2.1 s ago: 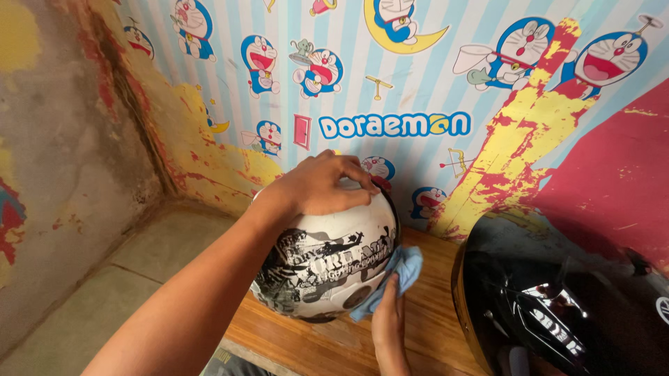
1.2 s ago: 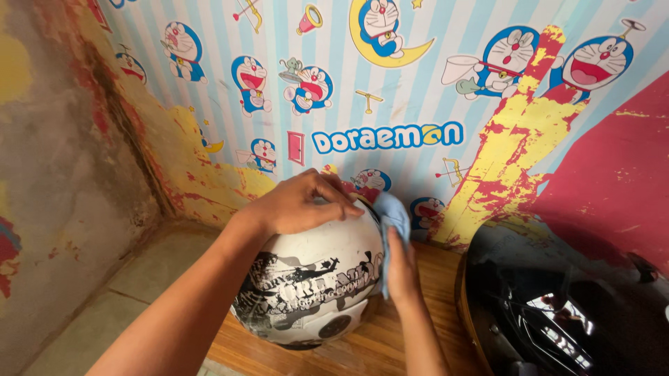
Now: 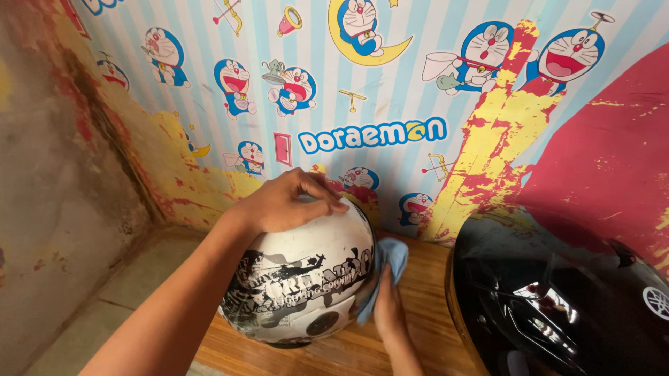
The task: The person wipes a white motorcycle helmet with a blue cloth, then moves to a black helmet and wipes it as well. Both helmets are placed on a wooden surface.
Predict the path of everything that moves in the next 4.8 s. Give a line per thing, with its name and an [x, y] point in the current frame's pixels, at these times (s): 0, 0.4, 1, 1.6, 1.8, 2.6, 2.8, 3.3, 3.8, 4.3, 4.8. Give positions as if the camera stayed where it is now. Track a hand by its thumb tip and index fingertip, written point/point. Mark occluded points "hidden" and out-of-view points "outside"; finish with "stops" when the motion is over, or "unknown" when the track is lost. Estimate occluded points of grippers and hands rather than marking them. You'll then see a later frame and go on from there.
white motorcycle helmet: [298, 272] [296, 273] [296, 268] [308, 273] [307, 270] [310, 270] [311, 271] [291, 265] [316, 269] [325, 274] [326, 281]
blue cloth: [387, 266] [381, 234] [376, 230] [385, 249] [386, 242] [389, 256] [392, 258] [384, 270] [413, 264] [408, 314] [410, 336]
left hand: [331, 212]/[343, 208] [325, 214]/[340, 212] [321, 203]/[322, 194] [329, 206]/[342, 199] [329, 205]/[339, 196] [331, 204]/[342, 198] [329, 204]/[342, 198] [293, 190]/[307, 185] [315, 189]/[320, 188] [353, 210]/[331, 199] [358, 221]/[340, 207]
right hand: [389, 263]/[375, 255] [379, 248]/[365, 240] [376, 245]/[365, 230] [390, 246]/[377, 242] [385, 246]/[370, 240] [392, 255]/[376, 254] [394, 256]/[378, 255] [387, 261]/[380, 265] [414, 263]/[401, 248] [419, 283]/[400, 269] [402, 274]/[379, 253]

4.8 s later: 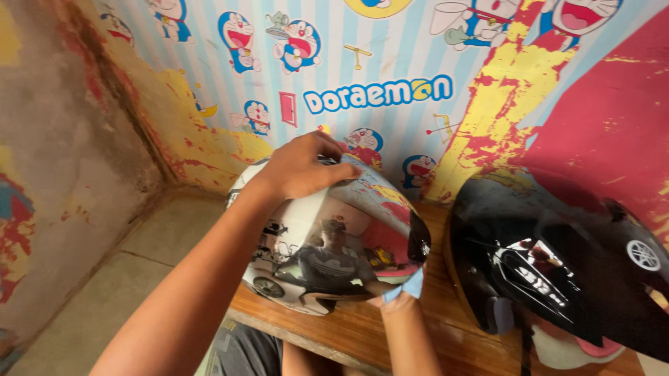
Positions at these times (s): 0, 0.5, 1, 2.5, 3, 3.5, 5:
white motorcycle helmet: [326, 232] [323, 228] [326, 227] [324, 233] [319, 233] [316, 234] [304, 238]
blue cloth: [408, 286] [400, 293] [424, 279] hidden [423, 282] [441, 264] [380, 204]
left hand: [358, 173]/[342, 162] [358, 174]/[342, 162] [358, 172]/[342, 160] [354, 194]/[320, 183] [357, 190]/[329, 182] [362, 188]/[333, 183] [331, 175]/[355, 170]
right hand: [402, 228]/[381, 209] [417, 252]/[391, 248] [465, 233]/[418, 222] [418, 202]/[396, 198] [438, 268]/[432, 254] [486, 280]/[474, 254] [441, 177]/[445, 170]

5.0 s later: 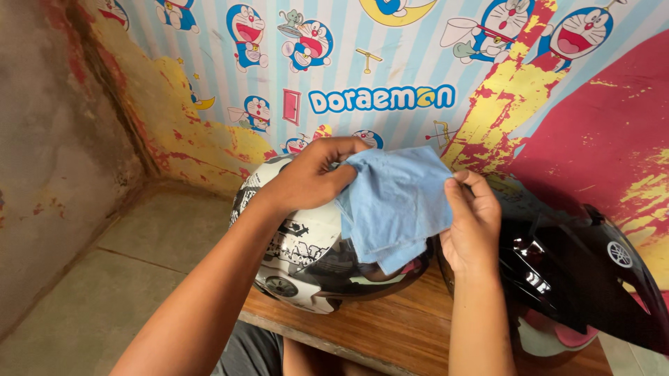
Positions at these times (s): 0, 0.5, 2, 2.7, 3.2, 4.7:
white motorcycle helmet: [324, 232] [334, 234] [326, 230] [316, 235] [310, 238] [310, 243]
blue cloth: [394, 204] [366, 225] [391, 213] [377, 193] [350, 216] [344, 215]
left hand: [353, 173]/[377, 170] [353, 164]/[368, 185] [368, 185]/[373, 180] [362, 156]/[370, 151] [342, 117]/[360, 144] [313, 110]/[355, 141]
right hand: [449, 182]/[454, 175] [376, 213]/[388, 180] [392, 209]/[382, 203] [376, 188]/[369, 187] [311, 225]/[327, 186] [308, 218]/[328, 179]

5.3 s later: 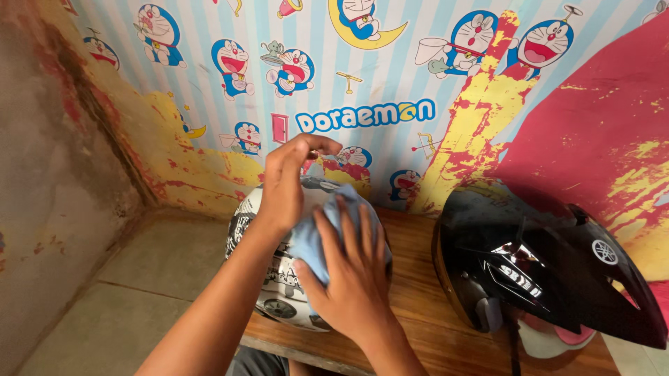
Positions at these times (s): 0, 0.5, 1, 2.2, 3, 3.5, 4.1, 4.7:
white motorcycle helmet: [306, 254] [313, 247] [311, 238] [315, 238] [322, 238] [319, 234] [314, 233] [313, 235]
blue cloth: [334, 232] [341, 226] [321, 221] [288, 188] [272, 216] [254, 199] [255, 189] [278, 182]
left hand: [303, 137]/[335, 148] [353, 219]/[352, 184] [328, 234]/[328, 191] [287, 179]/[290, 169] [266, 220]/[265, 184] [249, 193]/[257, 169] [249, 185]/[254, 177] [276, 174]/[282, 164]
right hand: [300, 263]/[324, 210] [370, 212]/[372, 170] [366, 227]/[367, 193] [366, 238]/[370, 201] stops

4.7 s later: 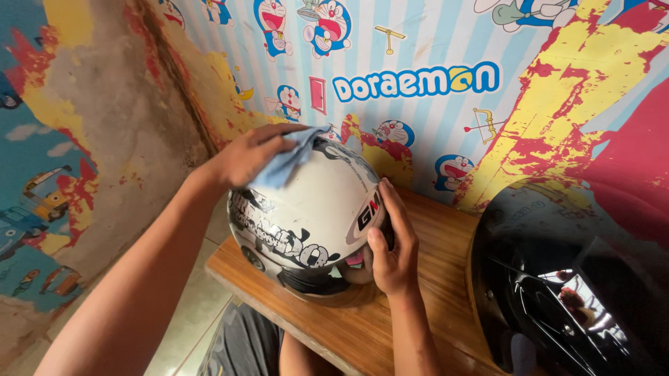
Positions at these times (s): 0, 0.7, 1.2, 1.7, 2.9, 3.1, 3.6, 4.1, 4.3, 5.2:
blue cloth: [290, 155] [280, 152] [273, 174] [252, 147] [356, 189] [356, 191] [319, 160] [296, 176] [315, 177] [353, 191]
left hand: [285, 146]/[298, 136] [272, 146]/[289, 135] [269, 181]/[271, 144] [242, 137]/[260, 146] [366, 178]/[367, 157] [358, 216]/[374, 173] [324, 150]/[324, 125] [302, 182]/[307, 131] [330, 164]/[330, 132] [365, 206]/[367, 164]

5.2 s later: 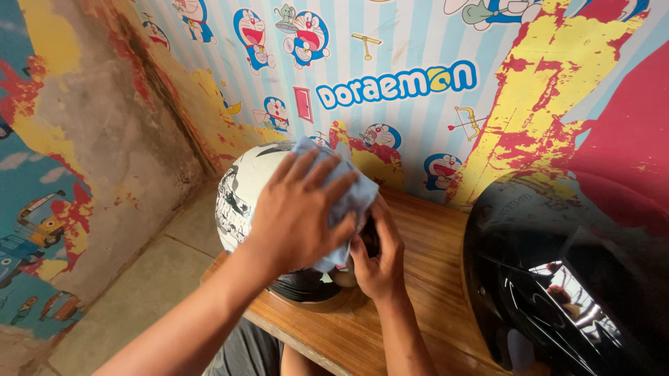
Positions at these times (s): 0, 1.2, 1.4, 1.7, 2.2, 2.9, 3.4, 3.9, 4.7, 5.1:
blue cloth: [337, 198] [231, 208] [243, 221] [234, 181] [219, 172] [344, 192] [311, 164] [285, 170] [292, 173] [305, 198]
left hand: [348, 213]/[348, 171] [231, 212]/[226, 171] [251, 236]/[237, 187] [225, 177]/[239, 162] [244, 152]/[266, 162] [353, 197]/[360, 170] [325, 161]/[320, 138] [295, 170]/[303, 134] [305, 169]/[308, 134] [310, 225]/[315, 168]
right hand: [353, 237]/[366, 193] [346, 232]/[362, 192] [347, 232]/[361, 191] [345, 228]/[364, 192] [341, 229]/[360, 190] [345, 231]/[366, 190] stops

